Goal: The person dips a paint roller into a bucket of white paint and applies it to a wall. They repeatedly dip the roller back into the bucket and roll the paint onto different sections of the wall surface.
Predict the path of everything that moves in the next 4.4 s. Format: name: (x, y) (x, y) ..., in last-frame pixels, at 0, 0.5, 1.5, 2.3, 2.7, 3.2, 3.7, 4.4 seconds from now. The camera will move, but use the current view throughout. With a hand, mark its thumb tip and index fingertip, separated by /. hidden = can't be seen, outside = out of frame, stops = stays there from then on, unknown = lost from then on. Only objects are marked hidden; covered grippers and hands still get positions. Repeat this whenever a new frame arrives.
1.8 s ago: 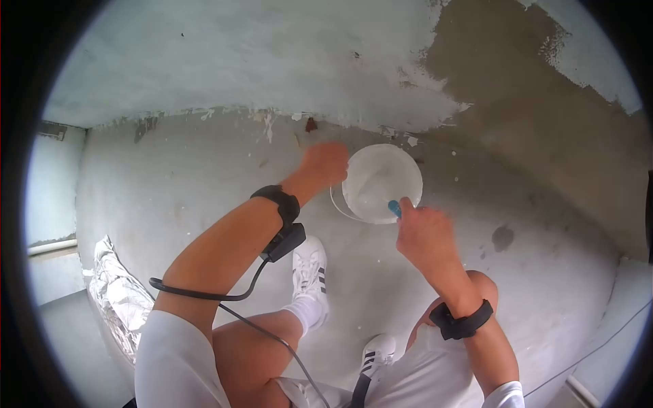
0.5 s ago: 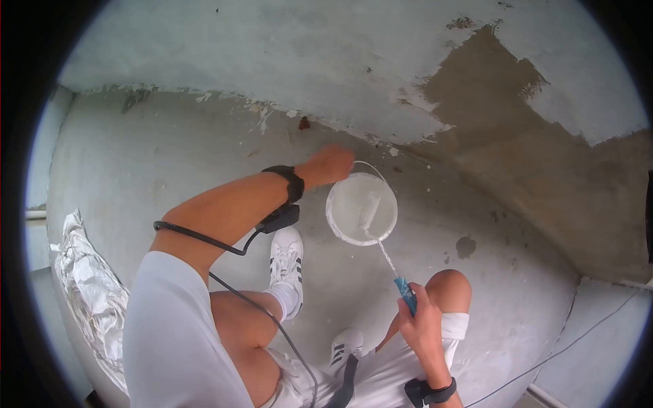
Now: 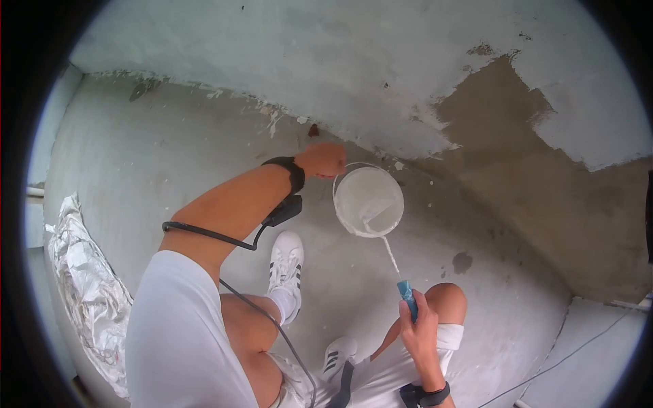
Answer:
white paint bucket: (368, 202) (370, 201) (371, 201) (371, 201) (371, 201) (371, 201) (371, 201) (417, 191)
small paint roller with blue handle: (390, 253) (409, 241) (471, 147) (511, 188) (473, 141) (533, 213) (485, 156) (515, 168)
left hand: (339, 171)/(330, 177) (340, 171)/(331, 176) (337, 174)/(329, 178) (381, 150)/(369, 148) (548, 230)/(535, 240) (421, 152)/(408, 145) (342, 172)/(333, 154) (440, 174)/(427, 175)
right hand: (404, 306)/(412, 294) (417, 297)/(428, 285) (481, 204)/(492, 191) (507, 241)/(514, 236) (472, 192)/(479, 189) (524, 257)/(528, 252) (488, 212)/(497, 204) (507, 224)/(512, 216)

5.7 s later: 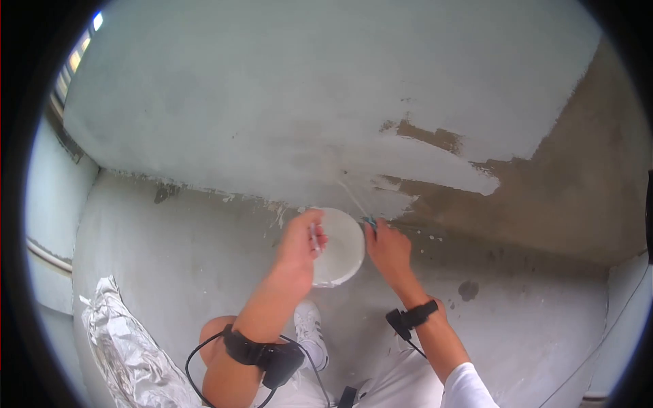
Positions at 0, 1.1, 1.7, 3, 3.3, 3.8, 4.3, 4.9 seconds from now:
white paint bucket: (329, 247) (338, 252) (345, 229) (318, 246) (303, 252) (311, 238) (313, 243) (308, 248)
small paint roller with blue handle: (353, 198) (364, 207) (496, 242) (393, 235) (411, 236) (408, 235) (411, 236) (397, 236)
left hand: (319, 210)/(319, 221) (324, 213)/(327, 226) (325, 194)/(325, 207) (299, 211)/(302, 221) (299, 206)/(298, 217) (295, 205)/(295, 213) (302, 208)/(304, 217) (296, 205)/(300, 219)
right hand: (369, 227)/(379, 230) (384, 227)/(396, 229) (500, 270)/(506, 275) (397, 248)/(401, 251) (418, 252)/(422, 251) (408, 252)/(413, 252) (411, 255)/(416, 256) (397, 251)/(394, 259)

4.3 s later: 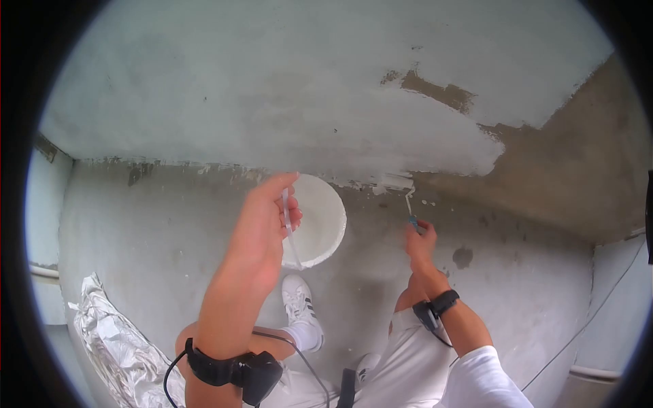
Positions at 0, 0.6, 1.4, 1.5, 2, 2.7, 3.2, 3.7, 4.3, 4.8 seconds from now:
white paint bucket: (306, 220) (301, 227) (318, 223) (318, 228) (330, 215) (327, 228) (313, 219) (307, 223) (353, 212) (303, 201)
small paint roller with blue handle: (408, 203) (394, 203) (388, 205) (392, 202) (445, 202) (420, 206) (433, 201) (405, 204) (503, 187) (462, 160)
left hand: (291, 176)/(293, 187) (283, 171)/(288, 189) (296, 176)/(301, 191) (304, 176)/(308, 193) (314, 168)/(312, 181) (332, 169)/(325, 184) (346, 162)/(339, 178) (321, 161)/(315, 178) (326, 134)/(328, 161) (293, 133)/(294, 157)
right hand: (409, 224)/(413, 225) (394, 220)/(392, 228) (381, 219)/(377, 229) (387, 217)/(384, 229) (447, 226)/(444, 241) (422, 226)/(422, 238) (447, 214)/(441, 218) (404, 214)/(404, 221) (511, 210)/(499, 227) (457, 199)/(443, 218)

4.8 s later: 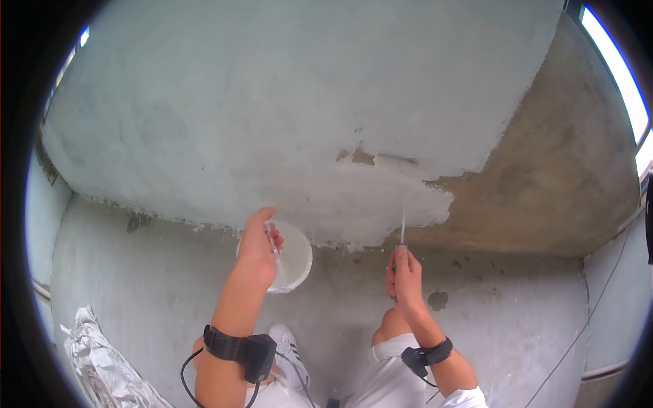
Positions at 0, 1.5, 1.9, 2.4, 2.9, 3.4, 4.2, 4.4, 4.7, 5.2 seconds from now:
white paint bucket: (280, 256) (293, 260) (294, 259) (294, 261) (298, 259) (290, 261) (277, 261) (286, 257) stops
small paint roller with blue handle: (403, 216) (482, 233) (432, 239) (392, 254) (401, 257) (454, 214) (411, 210) (379, 211) (372, 202) (356, 201)
left hand: (271, 208)/(273, 225) (282, 213)/(282, 229) (281, 213)/(281, 229) (283, 213)/(285, 229) (283, 214)/(285, 229) (289, 213)/(287, 228) (283, 214)/(283, 229) stops
right hand: (401, 247)/(392, 264) (491, 278)/(486, 274) (451, 290)/(445, 269) (410, 306)/(414, 282) (414, 310)/(418, 296) (474, 262)/(473, 249) (425, 251)/(425, 242) (391, 243)/(393, 234) (389, 242)/(391, 233) (379, 242)/(381, 234)

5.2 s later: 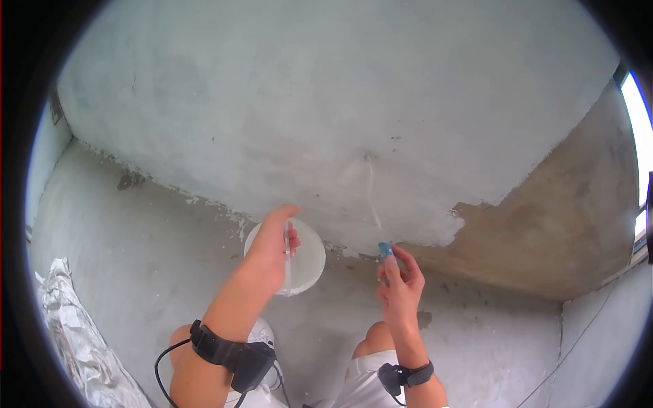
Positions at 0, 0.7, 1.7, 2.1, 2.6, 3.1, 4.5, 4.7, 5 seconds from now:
white paint bucket: (288, 256) (295, 263) (280, 263) (237, 245) (251, 249) (240, 250) (287, 267) (294, 264) (302, 258)
small paint roller with blue handle: (373, 210) (397, 203) (314, 157) (283, 132) (286, 132) (312, 142) (482, 242) (465, 230) (435, 254)
left hand: (295, 210)/(292, 224) (300, 213)/(297, 231) (268, 202)/(275, 222) (236, 189)/(249, 210) (228, 193)/(243, 213) (224, 192)/(240, 213) (259, 201)/(275, 226) (262, 201)/(280, 225) (267, 198)/(282, 223)
right hand: (390, 258)/(391, 250) (410, 254)/(407, 246) (330, 205)/(331, 197) (301, 184)/(305, 178) (302, 187)/(305, 181) (331, 200)/(328, 192) (456, 281)/(453, 289) (436, 262)/(435, 271) (413, 281)/(411, 289)

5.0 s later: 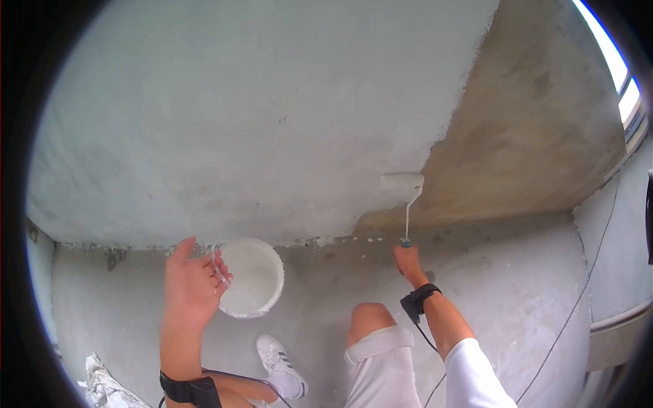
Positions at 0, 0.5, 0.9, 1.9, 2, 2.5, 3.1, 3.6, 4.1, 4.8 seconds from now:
white paint bucket: (247, 277) (238, 274) (245, 278) (236, 279) (236, 282) (235, 271) (238, 274) (254, 282) (248, 290) (258, 294)
small paint roller with blue handle: (408, 212) (391, 241) (382, 244) (386, 235) (396, 228) (366, 246) (369, 242) (382, 226) (368, 253) (338, 272)
left hand: (193, 237)/(216, 253) (187, 242)/(212, 254) (185, 242)/(212, 256) (188, 243)/(213, 255) (187, 244)/(212, 256) (183, 244)/(211, 256) (200, 241)/(220, 256) (233, 236)/(251, 254) (221, 246)/(240, 262) (221, 239)/(236, 257)
right hand: (396, 247)/(398, 255) (388, 274)/(390, 280) (386, 262)/(390, 268) (402, 245)/(400, 250) (417, 243)/(411, 250) (372, 255)/(369, 261) (375, 243)/(372, 249) (400, 241)/(395, 249) (372, 253)/(373, 257) (352, 282)/(344, 282)

